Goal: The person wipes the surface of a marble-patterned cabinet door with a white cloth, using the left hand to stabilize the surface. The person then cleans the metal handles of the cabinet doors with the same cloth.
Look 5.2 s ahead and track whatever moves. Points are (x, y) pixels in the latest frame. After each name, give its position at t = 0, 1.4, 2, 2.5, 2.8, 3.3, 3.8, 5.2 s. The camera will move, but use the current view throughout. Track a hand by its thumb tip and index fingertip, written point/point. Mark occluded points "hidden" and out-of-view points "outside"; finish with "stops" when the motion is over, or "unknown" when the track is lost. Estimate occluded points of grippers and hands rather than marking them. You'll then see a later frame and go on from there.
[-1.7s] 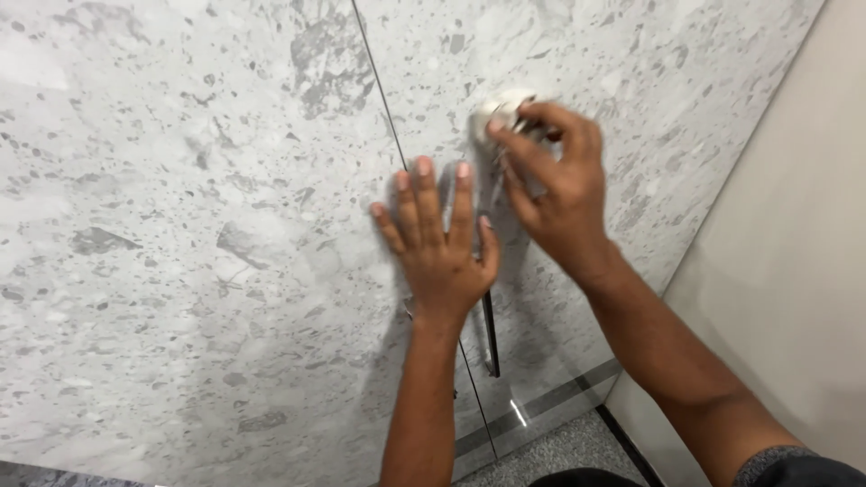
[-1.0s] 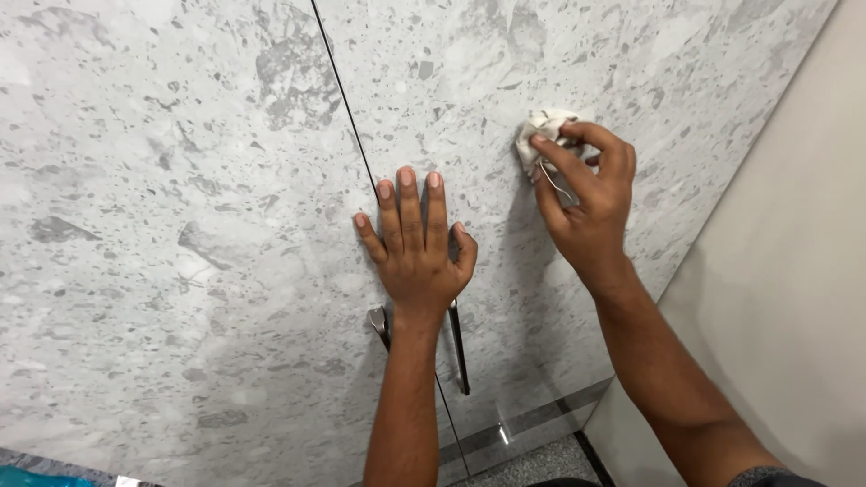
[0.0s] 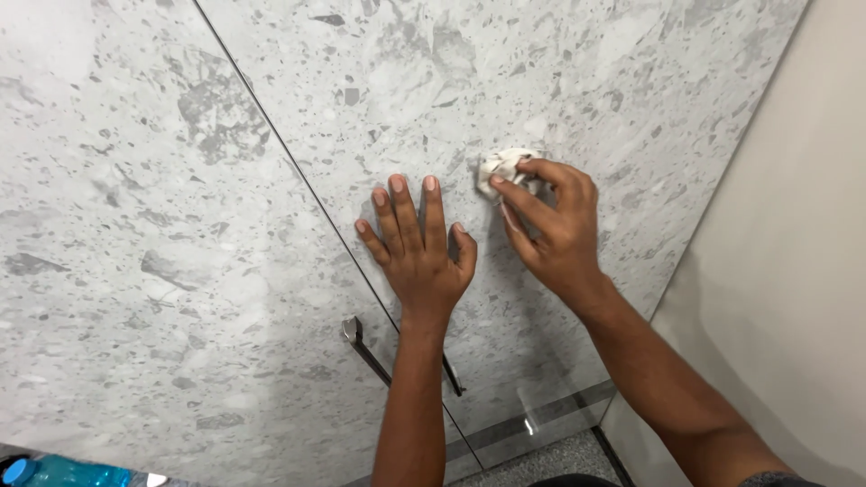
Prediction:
white cloth: (506, 172) (570, 124) (607, 120) (633, 110) (663, 84) (745, 66) (741, 107) (617, 145)
left hand: (452, 222)/(428, 182) (492, 197)/(466, 157) (497, 197)/(469, 156) (499, 197)/(468, 155) (497, 197)/(467, 156) (496, 198)/(467, 157) (494, 194)/(461, 155) (463, 211)/(443, 172)
right hand: (501, 208)/(497, 183) (558, 158)/(561, 127) (589, 156)/(601, 118) (617, 147)/(628, 110) (643, 123)/(659, 81) (725, 101)/(755, 63) (718, 125)/(764, 87) (598, 179)/(600, 151)

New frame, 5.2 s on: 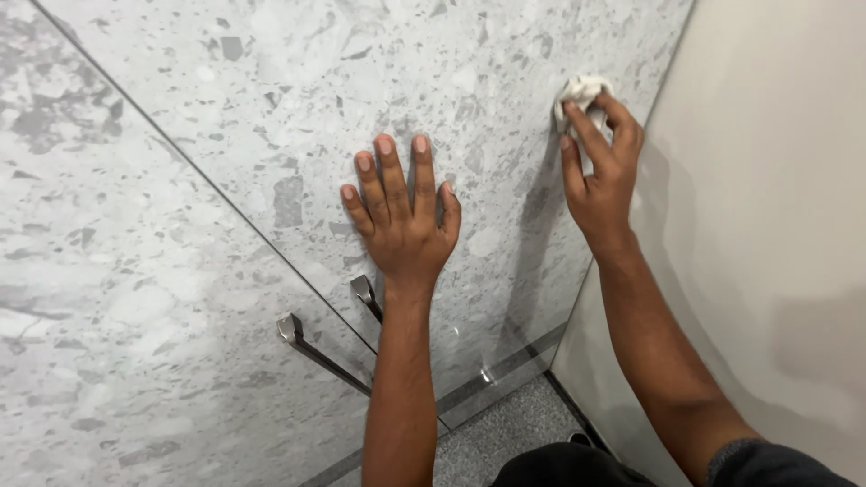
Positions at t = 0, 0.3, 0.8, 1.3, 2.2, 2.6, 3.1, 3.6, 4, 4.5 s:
white cloth: (580, 101) (569, 104) (556, 158) (551, 162) (542, 170) (470, 233) (476, 249) (492, 262) (479, 257) (447, 261)
left hand: (441, 181)/(420, 140) (444, 185)/(422, 147) (476, 222)/(456, 192) (484, 220)/(463, 192) (446, 248)/(415, 220) (442, 252)/(411, 228) (468, 279)/(444, 249) (499, 298)/(468, 274) (512, 313)/(476, 285) (480, 331)/(453, 298)
right hand: (565, 138)/(566, 109) (549, 142)/(560, 109) (545, 189)/(551, 163) (544, 193)/(551, 163) (540, 198)/(542, 167) (473, 260)/(468, 234) (486, 267)/(471, 250) (503, 282)/(496, 271) (486, 279)/(478, 258) (454, 283)/(443, 270)

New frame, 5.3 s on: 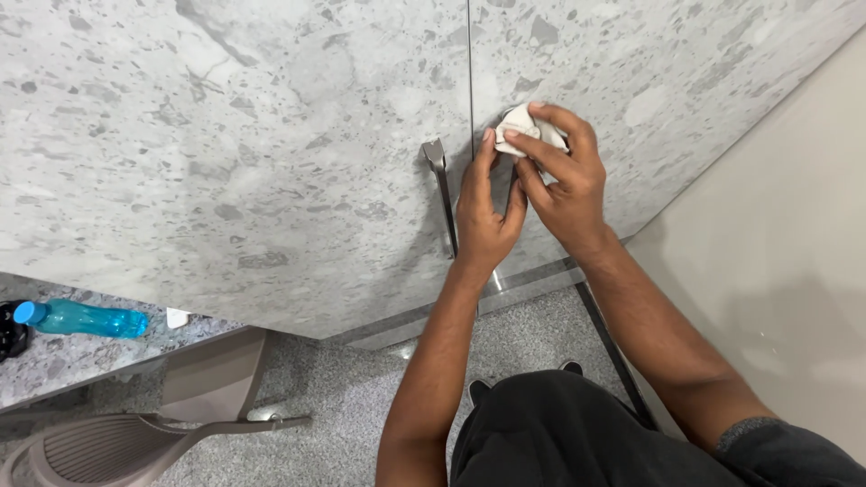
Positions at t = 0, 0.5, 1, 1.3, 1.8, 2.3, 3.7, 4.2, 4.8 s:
white cloth: (521, 130) (519, 135) (526, 130) (528, 139) (533, 138) (532, 145) (526, 145) (523, 154) (520, 155)
left hand: (517, 182)/(487, 135) (503, 182)/(488, 136) (517, 188)/(497, 150) (522, 188)/(513, 159) (524, 185)/(521, 168) (522, 184)/(518, 169) (519, 185)/(519, 174) (517, 184)/(517, 174) (513, 185)/(510, 179)
right hand: (519, 156)/(511, 134) (518, 162)/(508, 140) (518, 153)/(510, 131) (527, 164)/(516, 142) (530, 163)/(522, 142) (529, 168)/(523, 148) (522, 167)/(522, 151) (522, 171)/(520, 157) (525, 173)/(528, 159)

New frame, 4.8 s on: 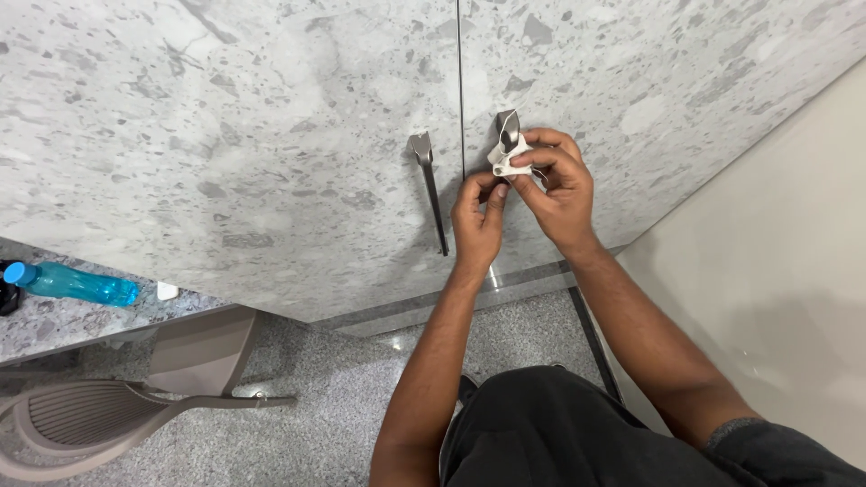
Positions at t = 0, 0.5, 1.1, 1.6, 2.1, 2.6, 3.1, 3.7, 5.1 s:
white cloth: (509, 157) (508, 168) (509, 168) (512, 183) (514, 186) (518, 190) (515, 193) (504, 202) (508, 224)
left hand: (504, 186)/(502, 180) (501, 186)/(501, 181) (506, 187)/(496, 161) (496, 196)/(495, 173) (500, 192)/(501, 183) (502, 194)/(500, 189) (506, 203)/(498, 198) (498, 205)/(494, 193) (505, 233)/(497, 213)
right hand: (513, 175)/(516, 161) (509, 184)/(511, 171) (505, 193)/(508, 174) (511, 190)/(522, 162) (516, 193)/(529, 164) (514, 197)/(528, 178) (515, 200)/(525, 182) (505, 209)/(514, 188) (515, 229)/(517, 214)

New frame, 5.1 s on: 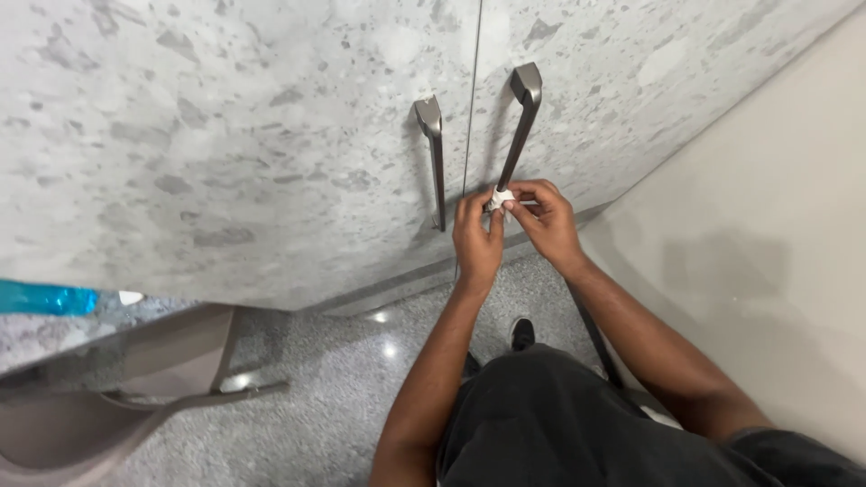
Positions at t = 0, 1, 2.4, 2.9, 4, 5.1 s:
white cloth: (501, 199) (518, 207) (528, 173) (412, 112) (423, 145) (461, 152)
left hand: (499, 209)/(489, 189) (519, 216)/(508, 204) (522, 220)/(516, 182) (441, 162)/(405, 125) (429, 165)/(412, 148) (443, 184)/(440, 152)
right hand: (509, 204)/(509, 188) (524, 209)/(521, 200) (533, 196)/(536, 161) (425, 139)/(411, 109) (449, 156)/(438, 139) (458, 178)/(489, 131)

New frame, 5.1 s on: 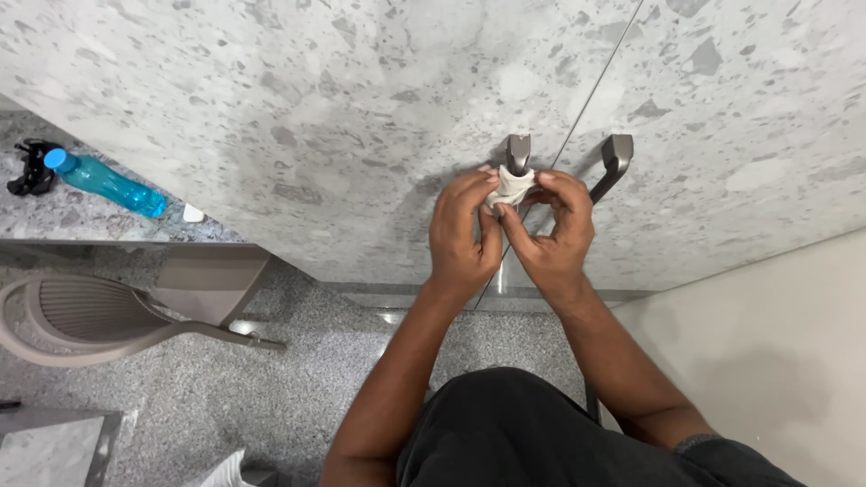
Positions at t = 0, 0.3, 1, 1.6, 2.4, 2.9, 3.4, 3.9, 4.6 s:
white cloth: (511, 187) (504, 186) (493, 185) (491, 176) (489, 176) (496, 158) (476, 174) (477, 185) (496, 192)
left hand: (486, 208)/(493, 180) (484, 203)/(490, 171) (477, 197)/(483, 186) (478, 188)/(489, 167) (474, 179)/(471, 171) (489, 188)/(482, 158) (469, 188)/(469, 163) (476, 196)/(475, 170) (495, 204)/(493, 181)
right hand: (501, 207)/(542, 177) (483, 207)/(516, 178) (468, 173)/(494, 170) (506, 187)/(505, 174) (490, 188)/(508, 169) (509, 178)/(518, 159) (494, 162)/(503, 151) (496, 172)/(503, 157) (508, 181)/(516, 170)

